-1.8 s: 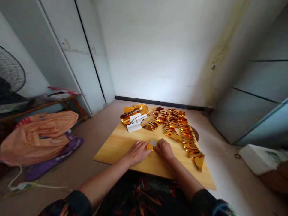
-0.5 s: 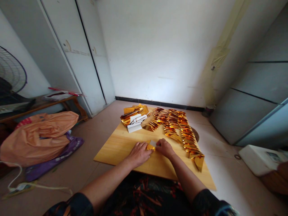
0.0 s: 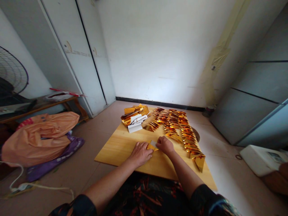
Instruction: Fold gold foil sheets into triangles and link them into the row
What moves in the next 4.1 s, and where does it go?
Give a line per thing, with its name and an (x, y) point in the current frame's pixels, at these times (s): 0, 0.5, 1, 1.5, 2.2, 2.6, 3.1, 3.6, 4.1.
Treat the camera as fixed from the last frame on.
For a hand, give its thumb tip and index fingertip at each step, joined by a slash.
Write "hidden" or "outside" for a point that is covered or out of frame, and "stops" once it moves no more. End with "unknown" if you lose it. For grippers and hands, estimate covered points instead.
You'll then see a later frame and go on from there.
left hand: (151, 155)/(152, 152) (148, 150)/(148, 150) (146, 151)/(147, 151) (148, 153)/(147, 151) (147, 153)/(147, 151) (148, 153)/(147, 151) (148, 153)/(147, 151) (150, 152)/(148, 151) (152, 150)/(151, 145)
right hand: (158, 144)/(158, 143) (156, 154)/(154, 156) (153, 155)/(151, 154) (153, 152)/(150, 152) (151, 149)/(151, 151) (149, 150)/(151, 151) (155, 149)/(153, 149) (157, 149)/(153, 149) (156, 152)/(152, 152)

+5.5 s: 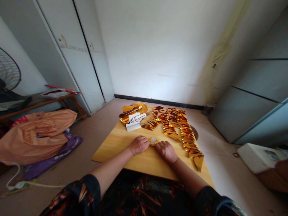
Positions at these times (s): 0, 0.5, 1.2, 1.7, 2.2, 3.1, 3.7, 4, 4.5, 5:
left hand: (149, 144)/(148, 146) (149, 146)/(151, 146) (148, 139)/(150, 138) (149, 139)/(150, 138) (148, 139)/(150, 139) (149, 138)/(150, 139) (150, 139)/(150, 139) (150, 139)/(151, 139) (151, 141)/(155, 142) (150, 141)/(154, 141)
right hand: (157, 147)/(156, 149) (159, 145)/(157, 147) (161, 142)/(160, 143) (160, 141)/(160, 143) (160, 141)/(160, 142) (161, 141)/(160, 142) (160, 142)/(160, 143) (159, 143)/(159, 144) (160, 142)/(159, 143) (156, 140)/(155, 140)

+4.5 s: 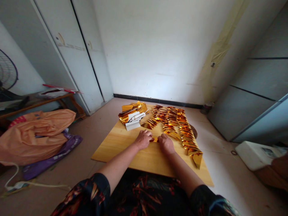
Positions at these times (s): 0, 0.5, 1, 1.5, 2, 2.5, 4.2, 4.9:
right hand: (160, 140)/(158, 142) (156, 138)/(155, 139) (155, 139)/(155, 139) (151, 139)/(155, 137) (155, 141)/(156, 139) (162, 142)/(159, 141) (163, 141)/(162, 142) (160, 127)/(158, 127)

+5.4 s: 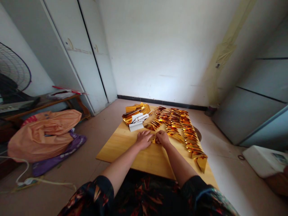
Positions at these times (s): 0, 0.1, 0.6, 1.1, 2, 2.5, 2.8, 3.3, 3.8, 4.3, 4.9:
left hand: (151, 140)/(154, 136) (151, 140)/(152, 134) (150, 140)/(150, 135) (150, 141)/(151, 135) (153, 143)/(156, 142) (152, 140)/(155, 139) (153, 140)/(156, 137) (152, 140)/(156, 136) (152, 140)/(156, 136) (152, 140)/(157, 135) (155, 141)/(152, 128)
right hand: (157, 135)/(155, 136) (157, 137)/(156, 136) (153, 141)/(155, 138) (156, 139)/(155, 137) (158, 142)/(158, 143) (159, 140)/(158, 142) (160, 140)/(158, 142) (160, 139)/(159, 142) (156, 138)/(156, 140) (157, 138)/(157, 140) (160, 139)/(160, 143)

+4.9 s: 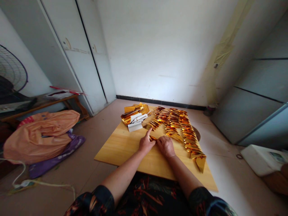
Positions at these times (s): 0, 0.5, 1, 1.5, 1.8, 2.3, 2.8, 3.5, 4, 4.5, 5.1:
gold foil sheet folded into a triangle: (153, 139) (154, 139) (155, 139) (154, 138) (154, 138) (156, 138) (157, 138) (174, 131) (169, 132) stops
left hand: (154, 141)/(150, 129) (154, 142)/(148, 127) (153, 142)/(149, 128) (155, 141)/(151, 129) (152, 139)/(152, 131) (151, 137)/(149, 129) (153, 138)/(151, 129) (155, 141)/(154, 132) (153, 144)/(156, 136) (149, 136)/(151, 129) (149, 131)/(149, 124)
right hand: (158, 139)/(159, 143) (159, 138)/(159, 141) (160, 138)/(159, 141) (159, 138)/(160, 142) (159, 139)/(160, 142) (161, 140)/(161, 139) (162, 138)/(162, 142) (178, 128)/(178, 132) (168, 123)/(168, 126) stops

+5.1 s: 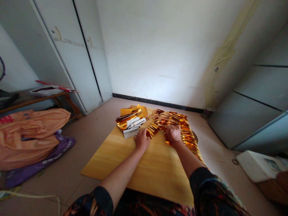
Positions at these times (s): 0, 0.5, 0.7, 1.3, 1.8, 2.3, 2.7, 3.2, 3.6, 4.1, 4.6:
short row of linked gold triangles: (152, 130) (153, 131) (155, 132) stops
white-backed gold foil sheet: hidden hidden hidden hidden hidden hidden hidden (128, 121) (128, 120) (130, 122) (156, 153)
left hand: (147, 137)/(147, 129) (150, 136)/(149, 128) (152, 136)/(152, 129) (153, 139)/(151, 127) (155, 141)/(153, 128) (138, 133)/(140, 129) (127, 124)/(128, 125) (128, 124)/(127, 127) (124, 123)/(124, 128) (129, 128)/(132, 132) (157, 168)/(162, 164)
right hand: (168, 128)/(168, 131) (167, 128)/(167, 130) (167, 128)/(167, 130) (167, 128)/(167, 130) (167, 128)/(166, 130) (162, 133)/(162, 137) (157, 158)/(158, 162) (160, 158)/(160, 162) (160, 157)/(160, 161) (160, 157)/(159, 160) (165, 161)/(166, 146)

